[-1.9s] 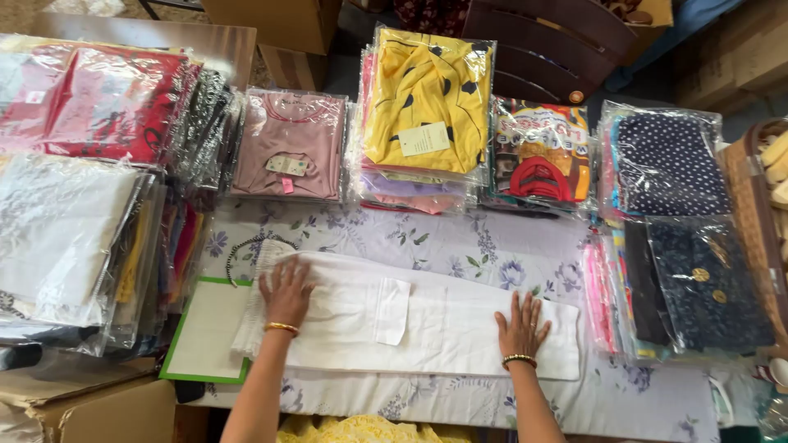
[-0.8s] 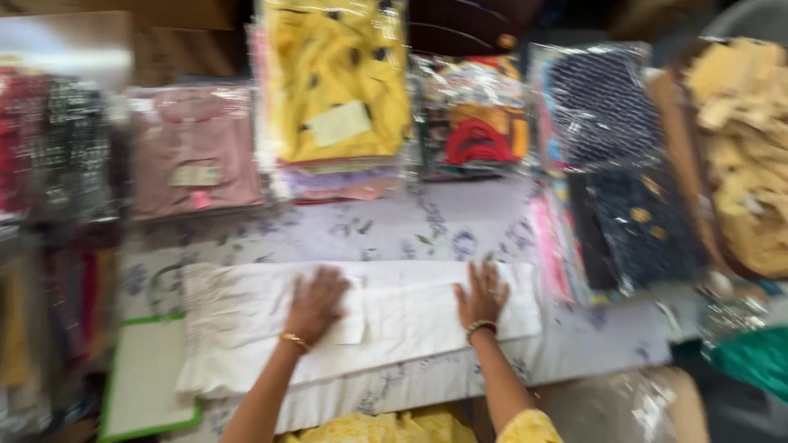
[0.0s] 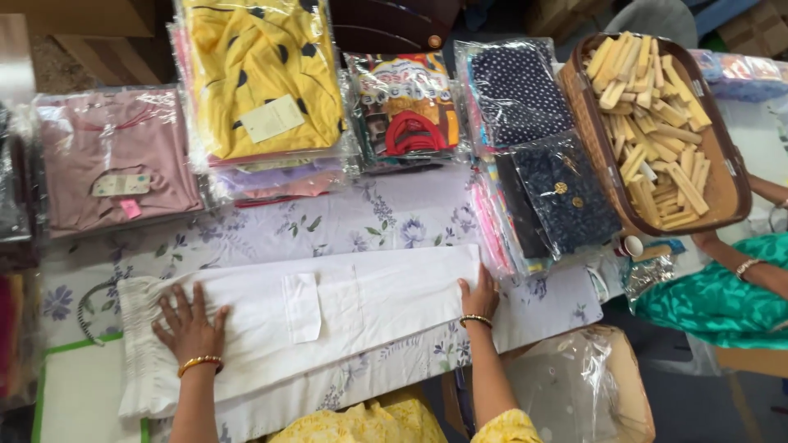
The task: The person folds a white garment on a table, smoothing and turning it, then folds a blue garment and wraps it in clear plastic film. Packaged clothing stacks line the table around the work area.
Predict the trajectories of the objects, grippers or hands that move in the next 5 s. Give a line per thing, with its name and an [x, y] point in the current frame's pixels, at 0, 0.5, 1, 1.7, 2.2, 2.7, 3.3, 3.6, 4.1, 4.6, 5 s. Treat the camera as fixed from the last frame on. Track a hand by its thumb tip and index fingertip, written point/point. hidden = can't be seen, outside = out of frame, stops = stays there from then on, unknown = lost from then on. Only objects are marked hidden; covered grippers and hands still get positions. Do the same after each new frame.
white pants: [302, 322] [268, 326] [267, 325] [246, 331] [247, 330] [360, 300] [360, 308] [361, 307] [369, 303] [369, 307] [361, 309]
black toothed headband: [86, 303] [86, 303] [86, 303] [86, 303] [86, 303] [183, 290] [202, 280] [203, 282] [224, 268] [302, 247] [323, 240]
left hand: [225, 307]/[196, 282] [295, 303]/[314, 295] [312, 321]/[299, 291] [208, 349]/[205, 317] [199, 353]/[186, 321] [301, 336]/[295, 303] [241, 280]/[243, 256] [243, 271]/[244, 264] [259, 259]/[253, 247] [298, 250]/[294, 225] [309, 254]/[320, 226]
right hand: [459, 280]/[481, 262] [376, 300]/[388, 279] [355, 335]/[353, 314] [351, 323]/[360, 294] [331, 321]/[350, 295] [437, 289]/[443, 281] [310, 362]/[298, 340] [306, 364]/[289, 334] [300, 294]/[295, 257] [306, 312]/[297, 288] [297, 255]/[288, 243]

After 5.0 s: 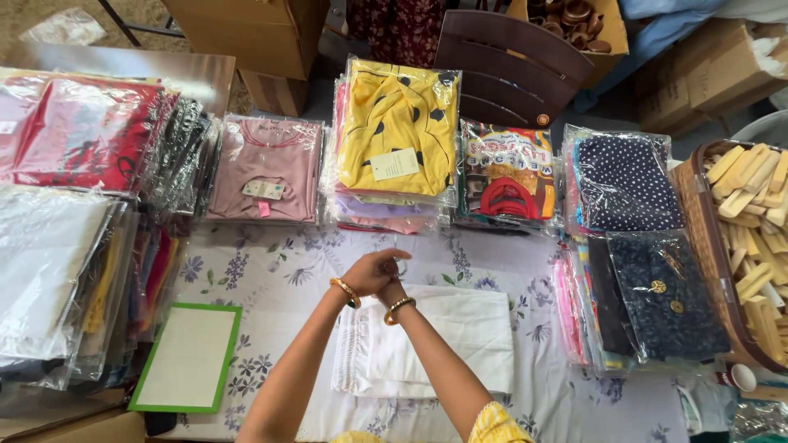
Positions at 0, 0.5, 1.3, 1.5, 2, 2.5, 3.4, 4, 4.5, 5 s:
white pants: [425, 342] [425, 342] [429, 341] [429, 340] [430, 338] [429, 337] [430, 333] [395, 336] [381, 344] [382, 339]
black toothed headband: [403, 268] [386, 270] [396, 292] [391, 296] [394, 297] [378, 276] [371, 277] stops
left hand: [390, 276]/[406, 255] [367, 299]/[371, 280] [371, 300]/[377, 284] [370, 302]/[375, 295] [371, 302]/[378, 298] [369, 278]/[366, 267] [357, 304]/[359, 282] [353, 319]/[375, 314] [354, 340]/[347, 318] [357, 353]/[333, 329]
right hand: [370, 277]/[366, 264] [401, 267]/[401, 264] [426, 301]/[423, 298] [428, 300]/[422, 299] [432, 298]/[425, 298] [454, 285]/[452, 280] [471, 325]/[492, 299] [406, 355]/[421, 322] [374, 373]/[385, 334] [387, 371]/[390, 331]

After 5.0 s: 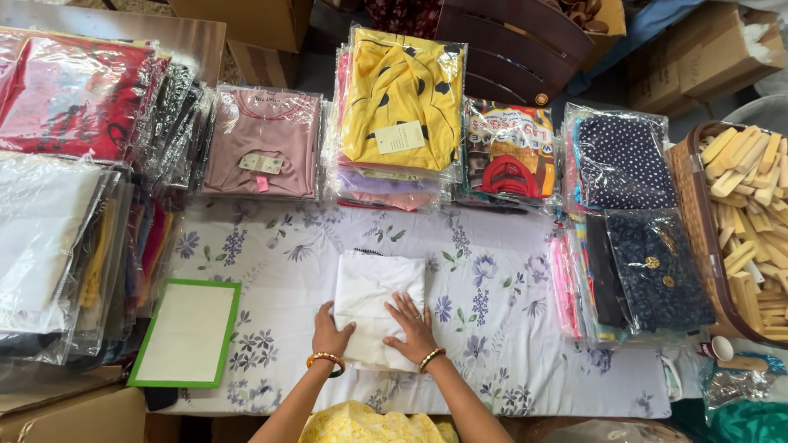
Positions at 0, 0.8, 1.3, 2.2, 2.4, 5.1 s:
white pants: [379, 309] [403, 298] [404, 297] [408, 298] [408, 297] [412, 309]
black toothed headband: [368, 251] [368, 251] [368, 251] [430, 254] [430, 251] [445, 262]
left hand: [353, 325]/[329, 302] [431, 352]/[412, 308] [395, 299]/[401, 287] [420, 261]/[423, 256] [421, 256]/[422, 254] [373, 327]/[381, 301]
right hand: [383, 341]/[386, 304] [449, 313]/[461, 297] [424, 311]/[440, 288] [427, 308]/[446, 283] [429, 308]/[448, 284] unknown

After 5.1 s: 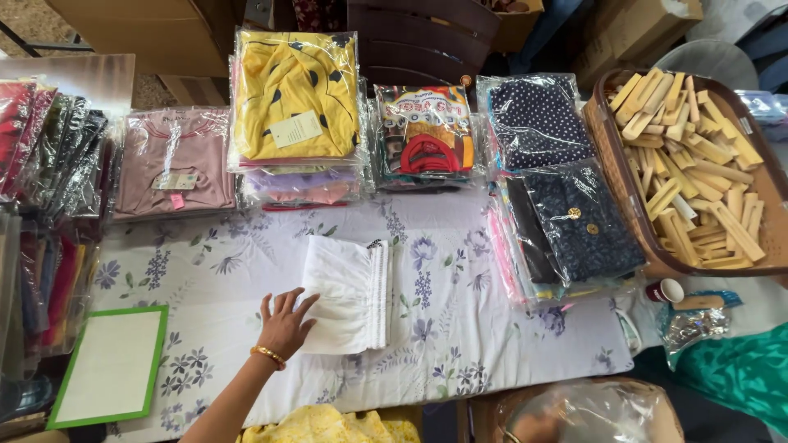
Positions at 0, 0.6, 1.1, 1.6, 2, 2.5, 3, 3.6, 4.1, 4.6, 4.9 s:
white pants: [346, 295] [337, 290] [337, 290] [337, 290] [337, 290] [335, 288] [362, 274] [303, 304] [304, 304] [305, 306] [303, 297]
black toothed headband: [374, 244] [374, 244] hidden hidden hidden [374, 241] [355, 241] [331, 242] [332, 241] [333, 245] hidden
clear plastic bag: hidden [320, 328] [312, 292] [321, 277] [307, 260] [254, 244] [239, 271] [224, 241] stops
left hand: [314, 322]/[317, 294] [330, 298]/[336, 289] [318, 281]/[308, 264] [309, 270]/[305, 262] [290, 269]/[287, 258] [247, 276]/[250, 266] [254, 277]/[256, 266] [271, 302]/[285, 300] [279, 306]/[286, 300] [288, 307]/[286, 305] [318, 303]/[307, 294]

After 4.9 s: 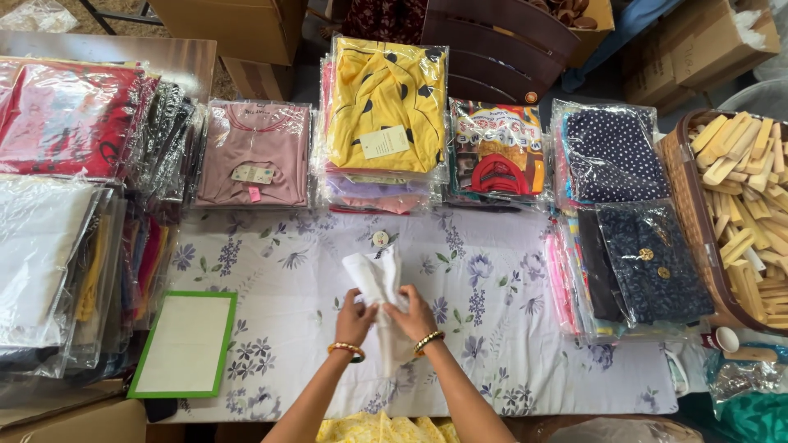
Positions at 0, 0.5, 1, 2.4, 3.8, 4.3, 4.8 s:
white pants: [382, 302] [405, 298] [428, 315] [399, 352] [410, 320] [400, 330] [417, 319]
clear plastic bag: [355, 265] [352, 290] [342, 304] [347, 294] [387, 329] [390, 318] [402, 327]
left hand: [373, 305]/[362, 294] [353, 340]/[359, 320] [373, 342]/[369, 335] [363, 306]/[365, 307] [412, 344]/[425, 327] [357, 290]/[372, 274] [383, 316]/[395, 296]
right hand: [386, 305]/[405, 289] [411, 307]/[417, 283] [438, 325]/[445, 303] [434, 371]/[419, 358] [428, 349]/[434, 332] [414, 348]/[425, 333] [420, 339]/[423, 327]

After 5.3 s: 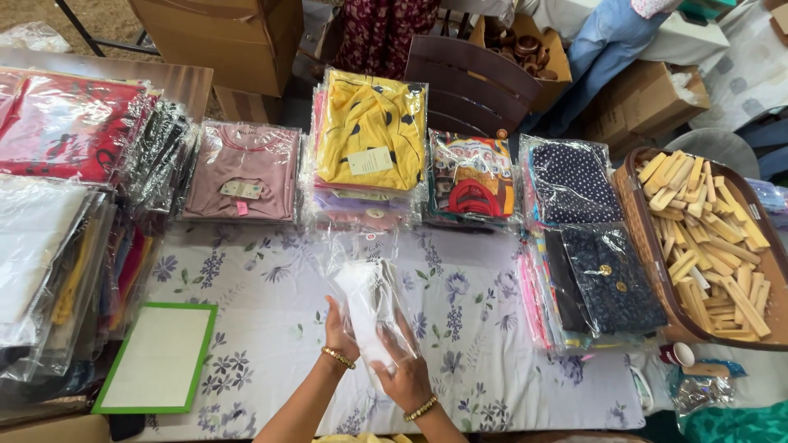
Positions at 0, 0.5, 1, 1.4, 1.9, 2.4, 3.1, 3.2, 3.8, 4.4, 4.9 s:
white pants: [373, 315] [391, 304] [381, 311] [394, 310] [387, 322] [387, 312] [367, 325] [365, 326] [366, 333] [360, 329] [362, 324]
clear plastic bag: [369, 290] [387, 289] [384, 298] [395, 298] [384, 306] [390, 298] [362, 307] stops
left hand: [327, 295]/[364, 284] [354, 312]/[390, 311] [353, 295]/[364, 281] [363, 309]/[368, 296] [366, 308]/[367, 316] [394, 362]/[367, 322] [332, 339]/[346, 336] [332, 340]/[347, 336] [335, 351]/[343, 352] [371, 380]/[370, 390] [374, 376]/[372, 385]
right hand: [375, 354]/[380, 327] [403, 338]/[400, 322] [398, 352]/[388, 334] [407, 342]/[410, 323] [402, 348]/[411, 325] [394, 354]/[391, 330] [369, 380]/[374, 348] [367, 382]/[371, 351] [389, 388]/[393, 360] [391, 371]/[400, 360] [376, 379]/[401, 351]

